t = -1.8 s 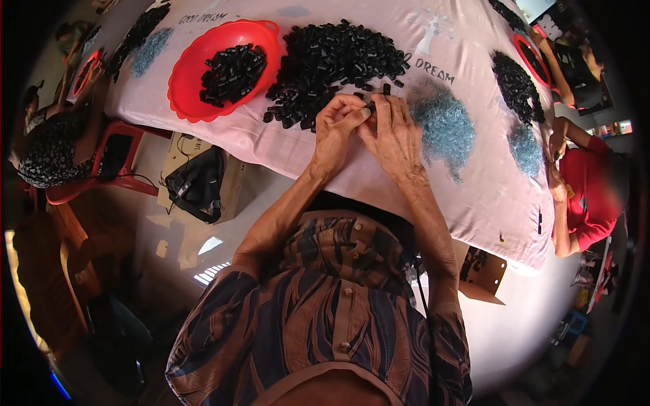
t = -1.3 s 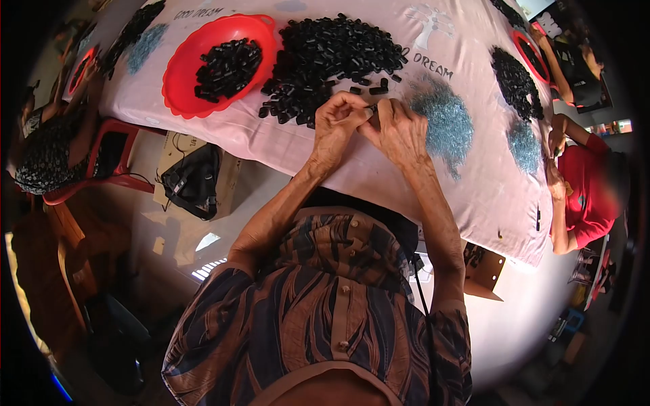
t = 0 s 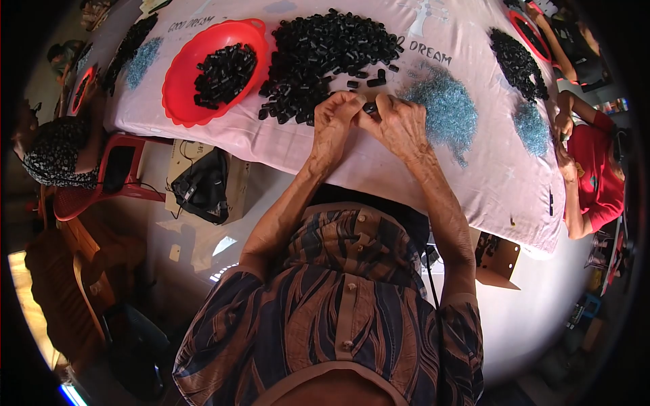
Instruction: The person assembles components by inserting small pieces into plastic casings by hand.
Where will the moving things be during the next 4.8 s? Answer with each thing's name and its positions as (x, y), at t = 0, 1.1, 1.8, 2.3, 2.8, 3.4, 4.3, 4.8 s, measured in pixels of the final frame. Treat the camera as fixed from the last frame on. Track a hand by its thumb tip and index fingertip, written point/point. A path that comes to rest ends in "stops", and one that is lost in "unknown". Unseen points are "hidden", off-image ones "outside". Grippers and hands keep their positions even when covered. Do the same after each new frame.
right hand: (360, 111)/(383, 112) (360, 113)/(380, 114) (360, 112)/(376, 112) (364, 111)/(377, 103) (366, 110)/(370, 89) (364, 112)/(367, 92) (377, 105)/(369, 95) (380, 103)/(376, 100)

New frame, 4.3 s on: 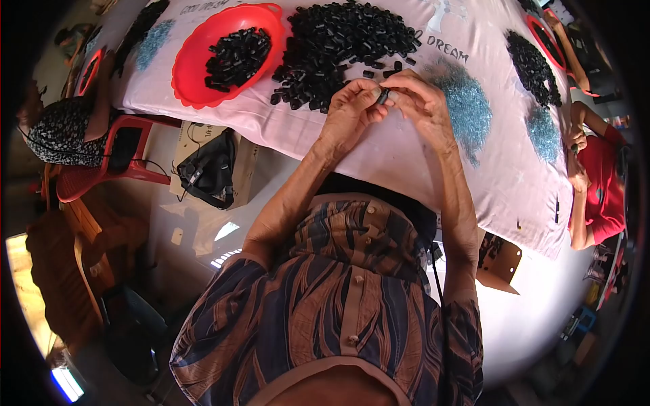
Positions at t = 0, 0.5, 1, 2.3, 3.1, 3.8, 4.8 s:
left hand: (374, 88)/(379, 90) (377, 89)/(383, 93) (380, 92)/(384, 92) (378, 95)/(381, 90) (362, 91)/(363, 87) (226, 69)/(222, 66) (347, 80)/(354, 77)
right hand: (394, 96)/(387, 85) (397, 94)/(392, 91) (404, 90)/(392, 88) (402, 93)/(395, 86) (407, 80)/(396, 80) (410, 80)/(399, 80) (420, 75)/(410, 74)

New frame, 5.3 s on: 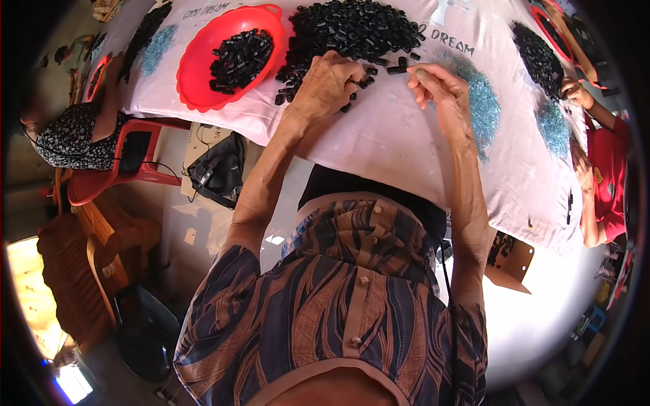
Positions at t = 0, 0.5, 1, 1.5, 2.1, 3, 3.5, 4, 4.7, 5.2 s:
small black plastic casing: (366, 81) (368, 79) (362, 81) (358, 94) (365, 101) (360, 92) (362, 85) (391, 90) (395, 98) (392, 101)
left hand: (351, 86)/(355, 81) (369, 89)/(367, 64) (350, 84)/(356, 71) (347, 97)/(349, 87) (355, 106)/(357, 94) (352, 103)/(347, 87) (350, 94)/(349, 80) (378, 89)/(384, 80) (384, 101)/(386, 96) (383, 107)/(385, 99)
right hand: (419, 73)/(410, 71) (415, 82)/(407, 74) (412, 84)/(402, 77) (409, 90)/(403, 84) (403, 95)/(400, 86) (404, 103)/(407, 90) (407, 99)/(410, 88) (415, 101)/(419, 89) (407, 99)/(409, 90) (403, 105)/(401, 96)

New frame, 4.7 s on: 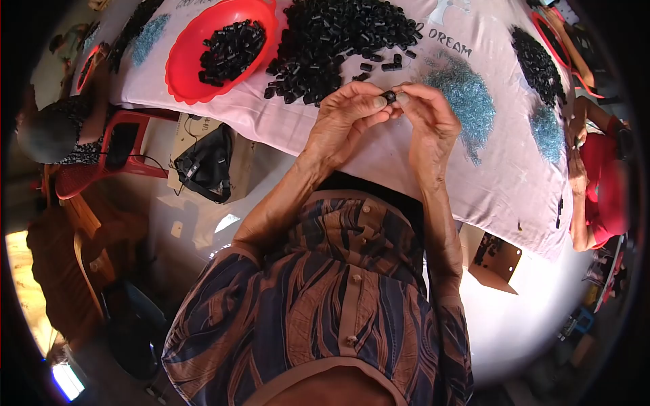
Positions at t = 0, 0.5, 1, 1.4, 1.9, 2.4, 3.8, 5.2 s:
small black plastic casing: (389, 96) (386, 99) (378, 117) (357, 124) (352, 123) (353, 121) (398, 99) (388, 91)
left hand: (377, 99)/(380, 93) (377, 105)/(379, 97) (369, 121)/(371, 111) (350, 134)/(356, 121) (344, 128)/(351, 118) (346, 127)/(352, 117) (390, 102)/(399, 94) (383, 97)/(388, 89)
right hand: (401, 98)/(405, 88) (397, 103)/(396, 94) (389, 114)/(387, 106) (391, 101)/(387, 93) (359, 82)/(351, 74) (357, 82)/(354, 74) (408, 99)/(405, 85) (412, 97)/(407, 81)

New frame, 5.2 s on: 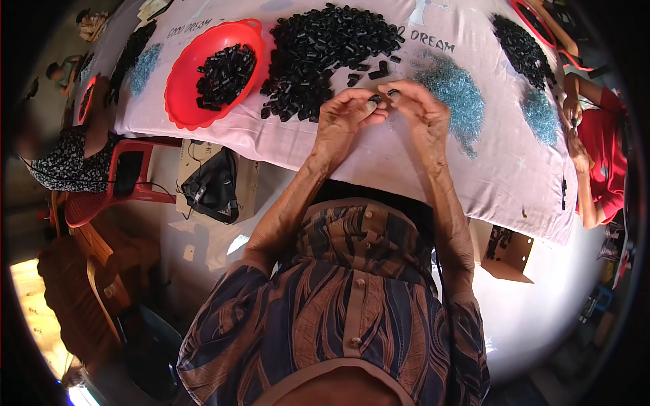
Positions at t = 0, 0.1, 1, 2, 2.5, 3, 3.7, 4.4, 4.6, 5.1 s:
small black plastic insert: (393, 92) (390, 93) (383, 97) (380, 97) (379, 97) (377, 99) (376, 98) (379, 97) (382, 96) (389, 91)
right hand: (398, 101)/(391, 86) (394, 99)/(388, 88) (391, 98)/(381, 90) (387, 99)/(380, 90) (387, 97)/(379, 89) (384, 99)/(377, 91) (383, 100)/(378, 89) (385, 99)/(382, 88) (388, 97)/(386, 87) (398, 94)/(395, 85)

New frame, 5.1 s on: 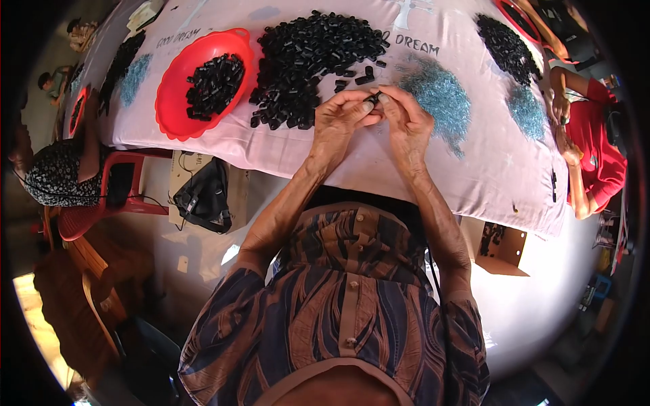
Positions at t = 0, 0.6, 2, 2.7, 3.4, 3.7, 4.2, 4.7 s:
small black plastic casing: (372, 99) (368, 101) (359, 104) (354, 103) (359, 102) (361, 103) (364, 111) (362, 111)
small black plastic insert: (376, 96) (371, 98) (362, 102) (357, 101) (362, 100) (363, 101) hidden hidden
left hand: (367, 104)/(371, 96) (365, 104)/(368, 100) (357, 108)/(360, 105) (351, 105)/(353, 101) (354, 105)/(355, 102) (356, 107)/(356, 104) (358, 107)/(365, 108) (357, 107)/(366, 110)
right hand: (384, 99)/(381, 90) (377, 101)/(376, 91) (369, 106)/(359, 91) (365, 109)/(355, 91) (361, 120)/(358, 88) (353, 114)/(357, 89) (363, 119)/(358, 93) (358, 122)/(356, 95)

